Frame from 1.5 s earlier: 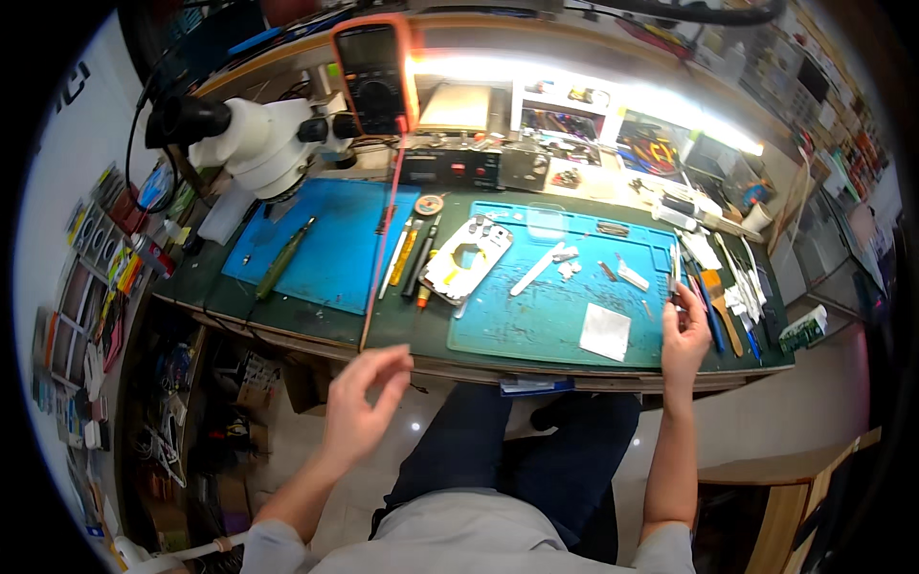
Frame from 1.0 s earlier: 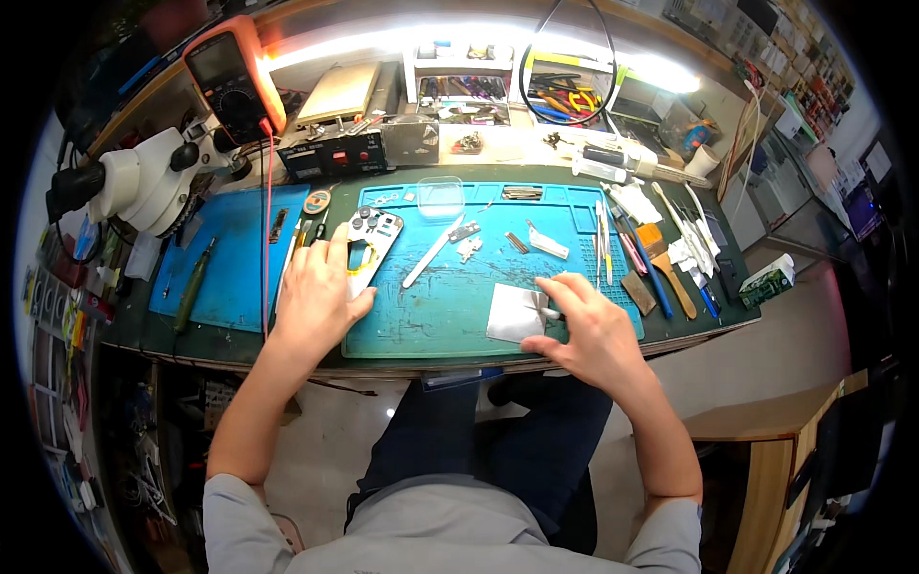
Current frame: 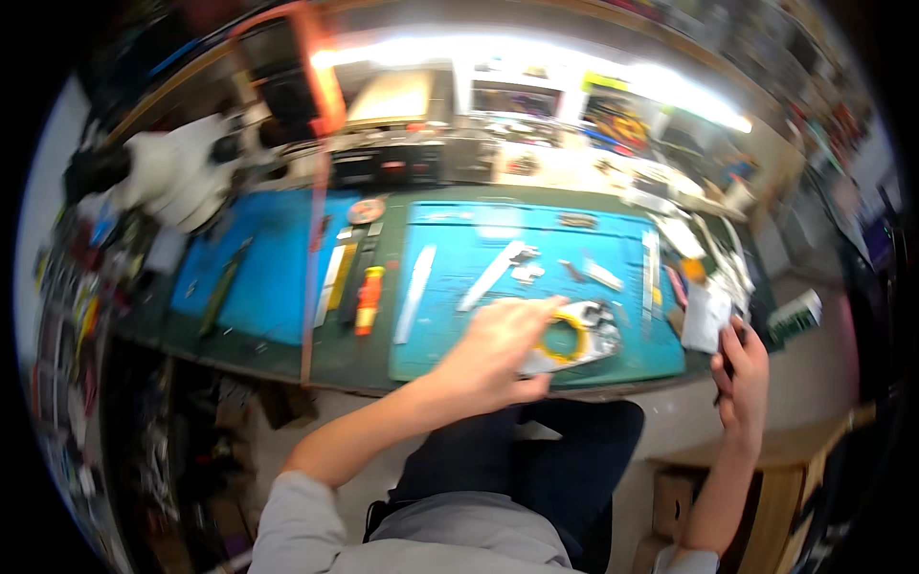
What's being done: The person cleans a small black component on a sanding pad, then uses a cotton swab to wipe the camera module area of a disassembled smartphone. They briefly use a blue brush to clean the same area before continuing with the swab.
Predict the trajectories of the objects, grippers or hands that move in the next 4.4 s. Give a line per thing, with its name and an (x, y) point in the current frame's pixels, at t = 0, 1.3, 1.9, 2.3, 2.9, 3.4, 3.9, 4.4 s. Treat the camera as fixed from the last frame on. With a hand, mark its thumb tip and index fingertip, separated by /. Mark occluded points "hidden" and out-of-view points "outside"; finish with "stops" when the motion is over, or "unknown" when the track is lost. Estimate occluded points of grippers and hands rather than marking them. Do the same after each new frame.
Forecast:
black-handled scraper knife: (729, 359) (689, 370) (671, 385) (659, 402) stops
left hand: (537, 376)/(560, 298) (525, 384)/(526, 306) (525, 386)/(566, 308) (533, 387)/(571, 305) stops
right hand: (726, 326)/(721, 318) (694, 359)/(682, 327) (645, 391)/(636, 372) (634, 410)/(627, 393) (633, 408)/(625, 391) (633, 412)/(624, 393) (631, 413)/(625, 395) (633, 419)/(625, 396)

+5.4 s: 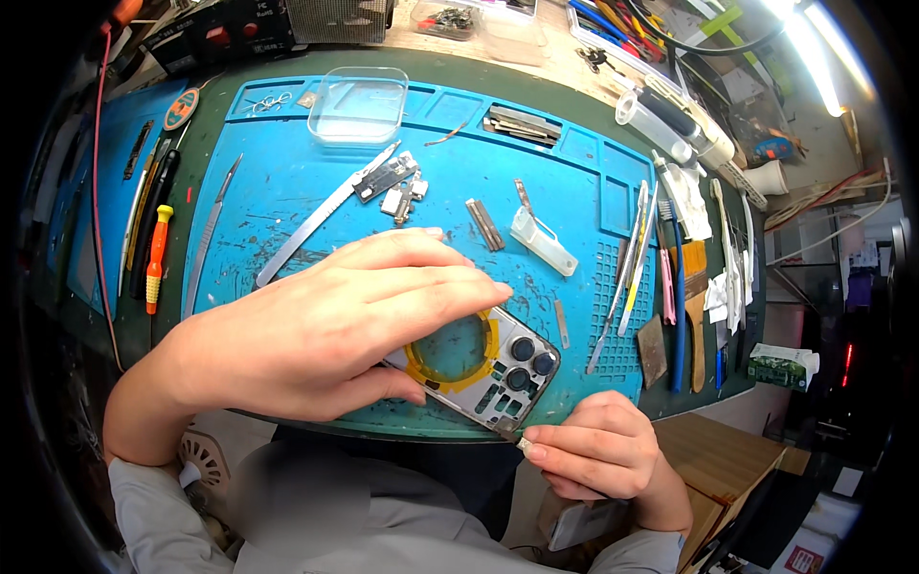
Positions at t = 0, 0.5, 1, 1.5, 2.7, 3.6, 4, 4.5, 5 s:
black-handled scraper knife: (554, 464) (553, 463) (555, 463) (556, 463) (550, 465) (558, 463) (583, 467) (574, 467) (567, 468)
right hand: (545, 456)/(529, 445) (543, 459)/(525, 444) (546, 460)/(527, 444) (546, 458)/(526, 444) (538, 455)/(520, 441) (539, 454)/(528, 438) (563, 451)/(544, 448) (554, 453)/(537, 444) (552, 452)/(535, 444)

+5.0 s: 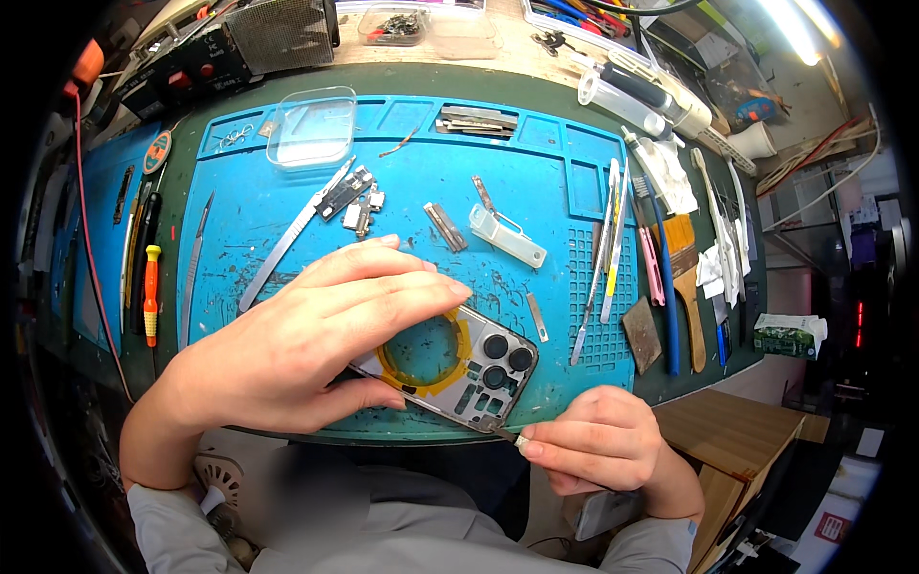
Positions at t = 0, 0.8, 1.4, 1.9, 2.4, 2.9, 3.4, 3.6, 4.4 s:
disassembled smartphone housing with yellow ring: (431, 353) (432, 352) hidden hidden (430, 351) (428, 355) (401, 387) (405, 392) (411, 398)
black-handled scraper knife: (563, 462) (562, 460) (563, 459) (562, 459) (568, 460) (593, 459) (563, 437) (557, 445) (552, 432)
right hand: (549, 446)/(527, 441) (545, 447)/(528, 438) (547, 446)/(528, 438) (545, 449)/(527, 436) (546, 446)/(529, 435) (561, 438)/(550, 427) (550, 419)/(536, 403) (542, 415)/(531, 394) (537, 408)/(523, 383)

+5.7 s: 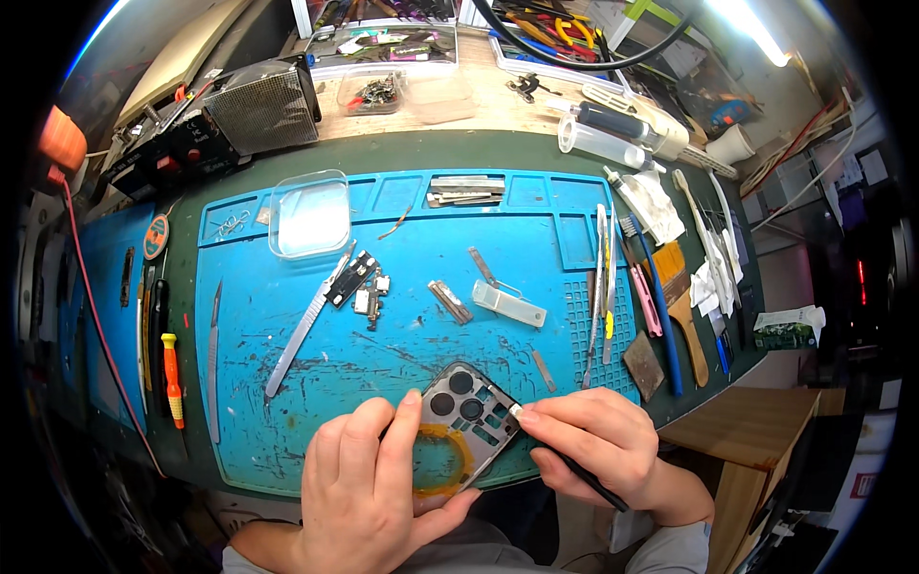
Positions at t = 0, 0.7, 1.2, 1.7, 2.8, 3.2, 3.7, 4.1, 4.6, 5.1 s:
disassembled smartphone housing with yellow ring: (438, 452) (441, 452) (440, 453) (441, 451) (441, 452) (441, 453) (443, 452) (443, 452) (443, 454) (415, 442)
black-handled scraper knife: (559, 449) (552, 449) (549, 448) (548, 442) (547, 444) (544, 438) (549, 432) (554, 424) (555, 423) (551, 431)
left hand: (453, 494)/(411, 399) (456, 495)/(414, 400) (455, 494)/(413, 399) (455, 494)/(413, 398) (457, 493)/(415, 398) (456, 494)/(415, 397) (456, 495)/(418, 396) (455, 494)/(417, 395) (455, 495)/(417, 396) (416, 499)/(406, 392)
right hand: (538, 444)/(524, 418) (529, 444)/(519, 409) (520, 443)/(512, 405) (520, 437)/(510, 397) (522, 442)/(507, 404) (522, 434)/(503, 402) stops

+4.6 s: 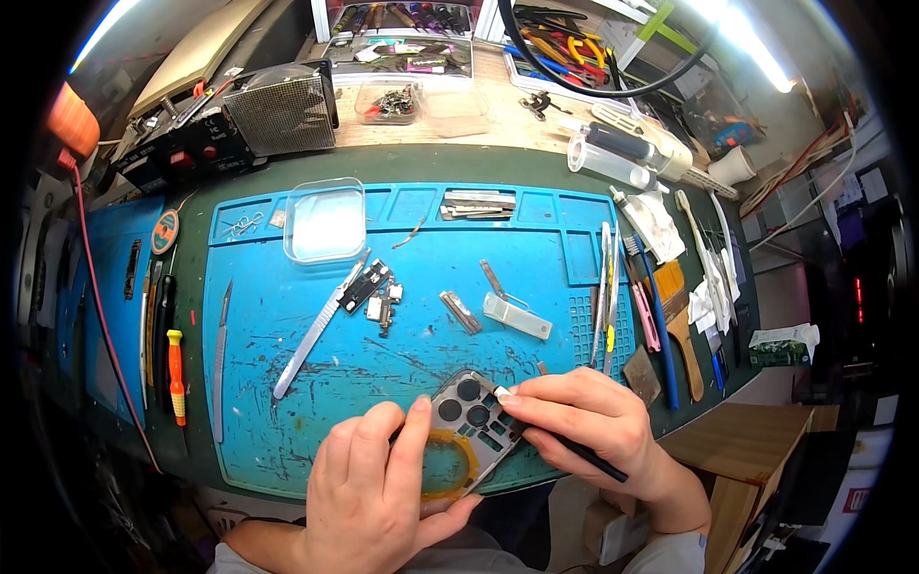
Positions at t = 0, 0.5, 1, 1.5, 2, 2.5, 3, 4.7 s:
disassembled smartphone housing with yellow ring: (445, 459) (419, 447) (418, 446) (419, 446) (417, 445) (417, 446) (416, 446) (398, 436)
black-handled scraper knife: (556, 432) (552, 439) (552, 441) (551, 444) (550, 444) (545, 448) (549, 447) (552, 440)
left hand: (454, 500)/(423, 402) (417, 504)/(413, 398) (419, 507)/(414, 398) (419, 505)/(416, 397) (415, 504)/(415, 397) (417, 506)/(418, 396) (417, 506)/(418, 396) (387, 494)/(412, 390)

